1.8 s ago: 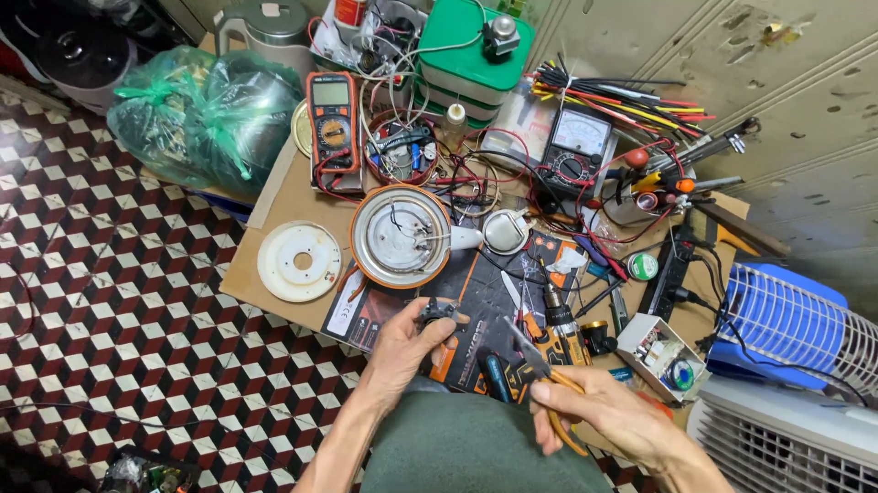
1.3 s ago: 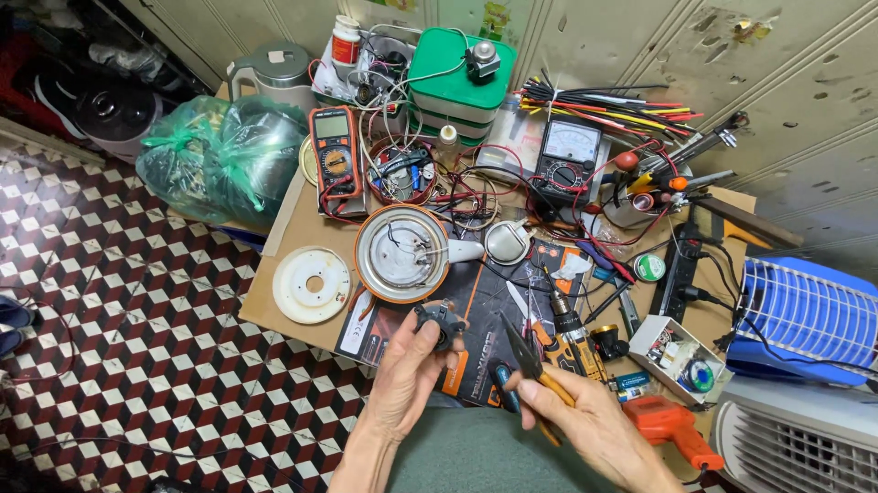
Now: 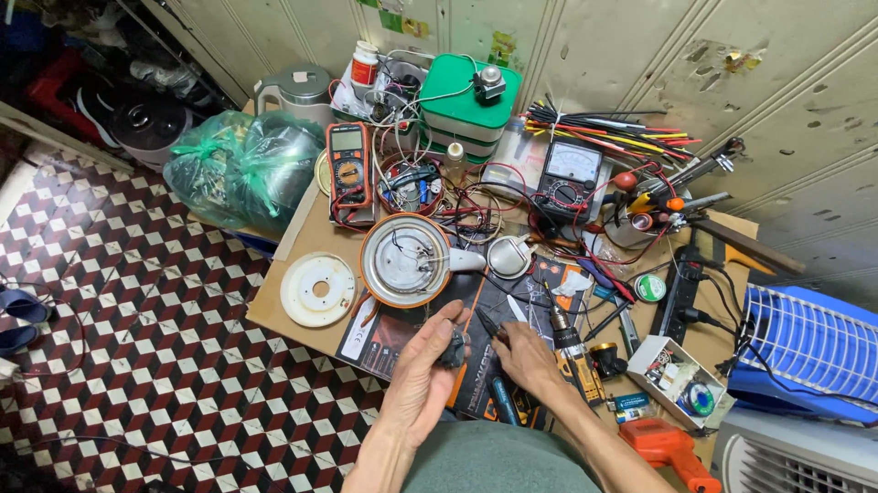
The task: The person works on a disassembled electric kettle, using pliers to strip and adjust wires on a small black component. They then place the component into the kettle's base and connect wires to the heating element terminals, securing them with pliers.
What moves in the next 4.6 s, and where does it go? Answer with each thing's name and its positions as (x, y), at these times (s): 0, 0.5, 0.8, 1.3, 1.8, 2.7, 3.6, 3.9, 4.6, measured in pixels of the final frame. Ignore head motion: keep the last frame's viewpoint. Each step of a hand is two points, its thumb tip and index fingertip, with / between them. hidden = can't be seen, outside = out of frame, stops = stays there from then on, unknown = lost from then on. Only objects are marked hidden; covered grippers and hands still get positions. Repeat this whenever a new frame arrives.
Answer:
small black kettle connector: (453, 348) (464, 344) (484, 333) (486, 341) (490, 343) (496, 336) (470, 356) (442, 366) (469, 346)
left hand: (441, 325)/(458, 306) (455, 320)/(473, 300) (472, 356)/(468, 322) (482, 362)/(471, 324) (486, 360)/(477, 328) (492, 355)/(485, 327) (475, 358)/(458, 348) (452, 368)/(432, 351) (467, 358)/(452, 336)
right hand: (495, 342)/(505, 326) (472, 374)/(471, 318) (492, 363)/(493, 315) (505, 364)/(499, 319) (510, 363)/(507, 323) (523, 340)/(500, 326) (494, 346)/(469, 358) (516, 388)/(515, 385) (529, 346)/(543, 345)

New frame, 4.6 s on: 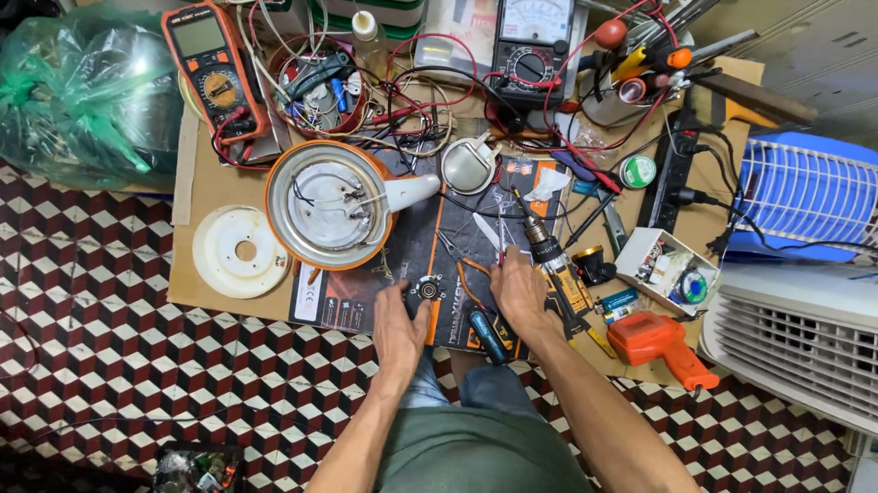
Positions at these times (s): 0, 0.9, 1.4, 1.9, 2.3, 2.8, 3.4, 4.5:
small dark piece of sandpaper: hidden hidden hidden hidden (567, 234) (501, 310) (502, 313) (489, 354)
left hand: (426, 303)/(403, 283) (436, 304)/(418, 283) (441, 274)/(431, 257) (450, 283)/(441, 266) (519, 285)/(503, 242) (497, 321)/(504, 285) (501, 337)/(507, 293) (409, 295)/(407, 270)
right hand: (492, 268)/(508, 262) (514, 273)/(512, 265) (643, 129)/(649, 113) (648, 84)/(656, 78) (573, 245)/(582, 229) (524, 320)/(504, 299) (537, 307)/(512, 294) (513, 347)/(492, 354)

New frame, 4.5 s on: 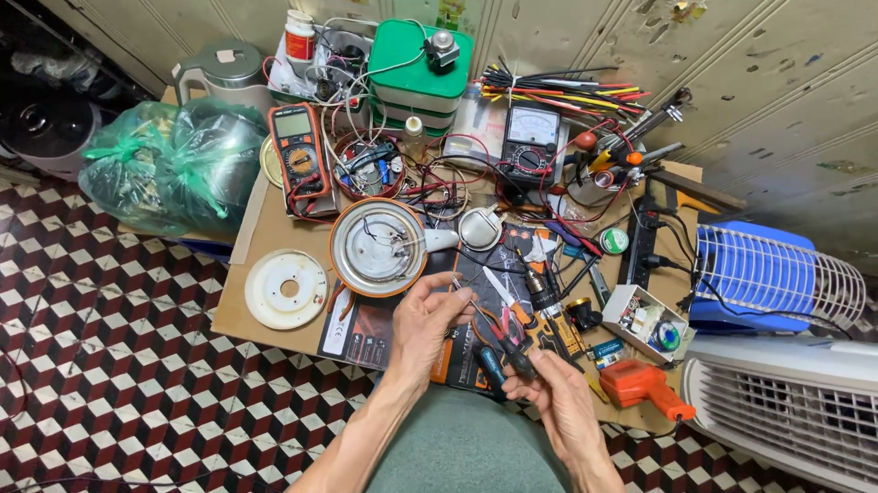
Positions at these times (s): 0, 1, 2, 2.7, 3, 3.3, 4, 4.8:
small dark piece of sandpaper: (519, 359) (480, 356) (461, 342) hidden hidden hidden (471, 355) (465, 348)
left hand: (463, 293)/(459, 278) (455, 347)/(434, 327) (453, 344)/(445, 326) (452, 344)/(445, 326) (452, 343)/(445, 326) (453, 343)/(442, 324) (455, 349)/(449, 318) (456, 344)/(450, 323)
right hand: (540, 352)/(520, 360) (476, 356)/(478, 350) (463, 341)/(464, 339) (457, 344)/(460, 343) (455, 346)/(456, 348) (471, 346)/(473, 343) (472, 361)/(476, 355) (465, 348)/(470, 347)

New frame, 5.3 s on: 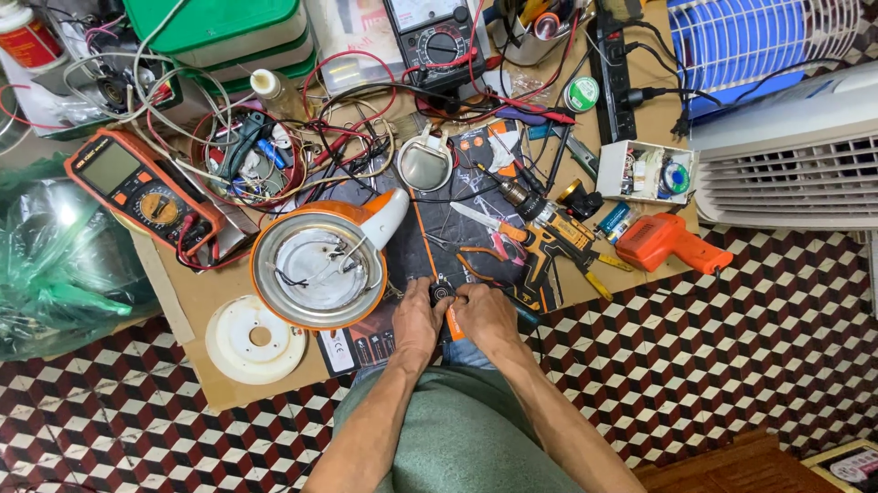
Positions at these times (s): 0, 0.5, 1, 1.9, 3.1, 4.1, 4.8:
right hand: (457, 299)/(459, 293) (455, 300)/(457, 299) (463, 303)/(463, 293) (454, 307)/(452, 306) (485, 314)/(482, 301) (460, 302)/(461, 292) (459, 305)/(460, 295)

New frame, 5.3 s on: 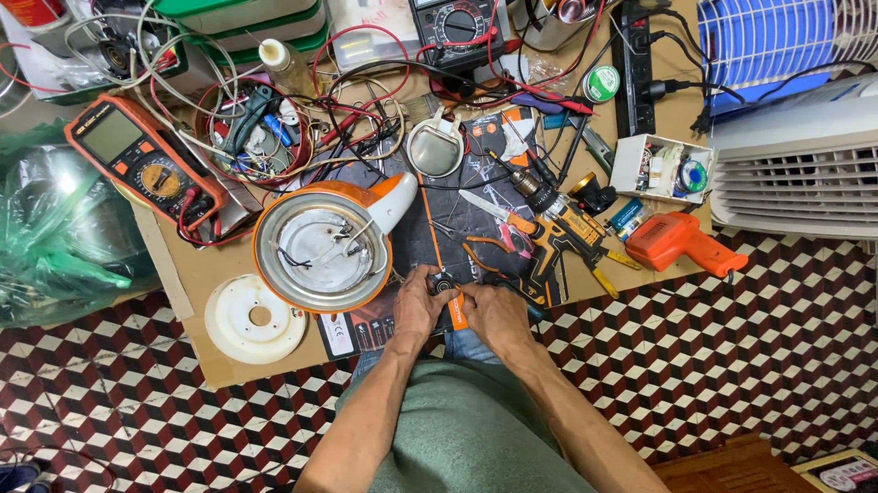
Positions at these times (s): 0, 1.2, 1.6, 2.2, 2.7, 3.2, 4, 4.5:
small black kettle connector: (440, 283) (434, 285) (459, 292) (512, 328) (509, 319) (498, 308) (497, 284) (507, 286)
left hand: (457, 294)/(434, 272) (448, 294)/(427, 271) (467, 316)/(440, 271) (497, 369)/(505, 314) (492, 361)/(504, 304) (478, 347)/(489, 295) (466, 279)/(481, 287) (477, 329)/(453, 251)
right hand: (465, 299)/(464, 292) (495, 285)/(500, 269) (500, 259)/(499, 233) (532, 352)/(523, 274) (529, 344)/(523, 270) (518, 338)/(517, 263) (538, 298)/(529, 227) (524, 326)/(519, 242)

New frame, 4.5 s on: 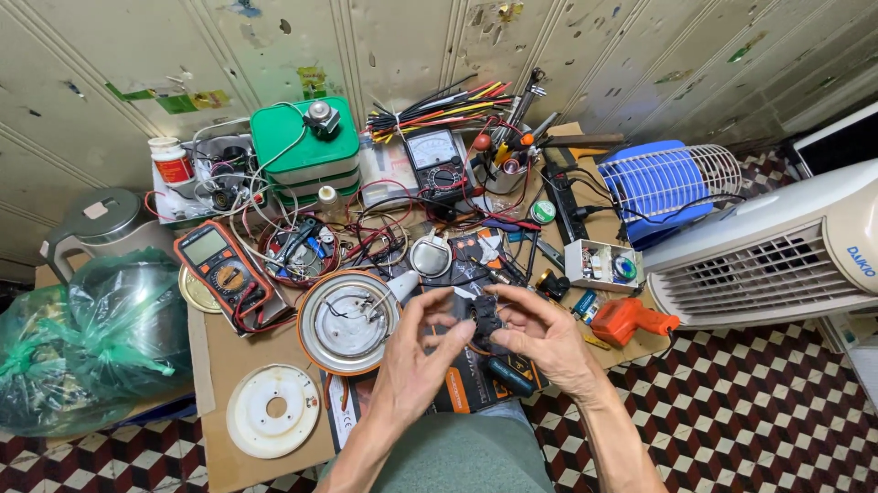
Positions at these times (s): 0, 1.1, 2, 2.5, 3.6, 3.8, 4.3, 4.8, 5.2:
small black kettle connector: (484, 316) (483, 317) (432, 359) stops
left hand: (467, 328)/(449, 293) (479, 339)/(482, 299) (448, 364)/(428, 351) stops
right hand: (497, 338)/(488, 291) (503, 334)/(493, 297) (478, 343)/(478, 332) (458, 338)/(463, 327) (458, 369)/(453, 367) stops

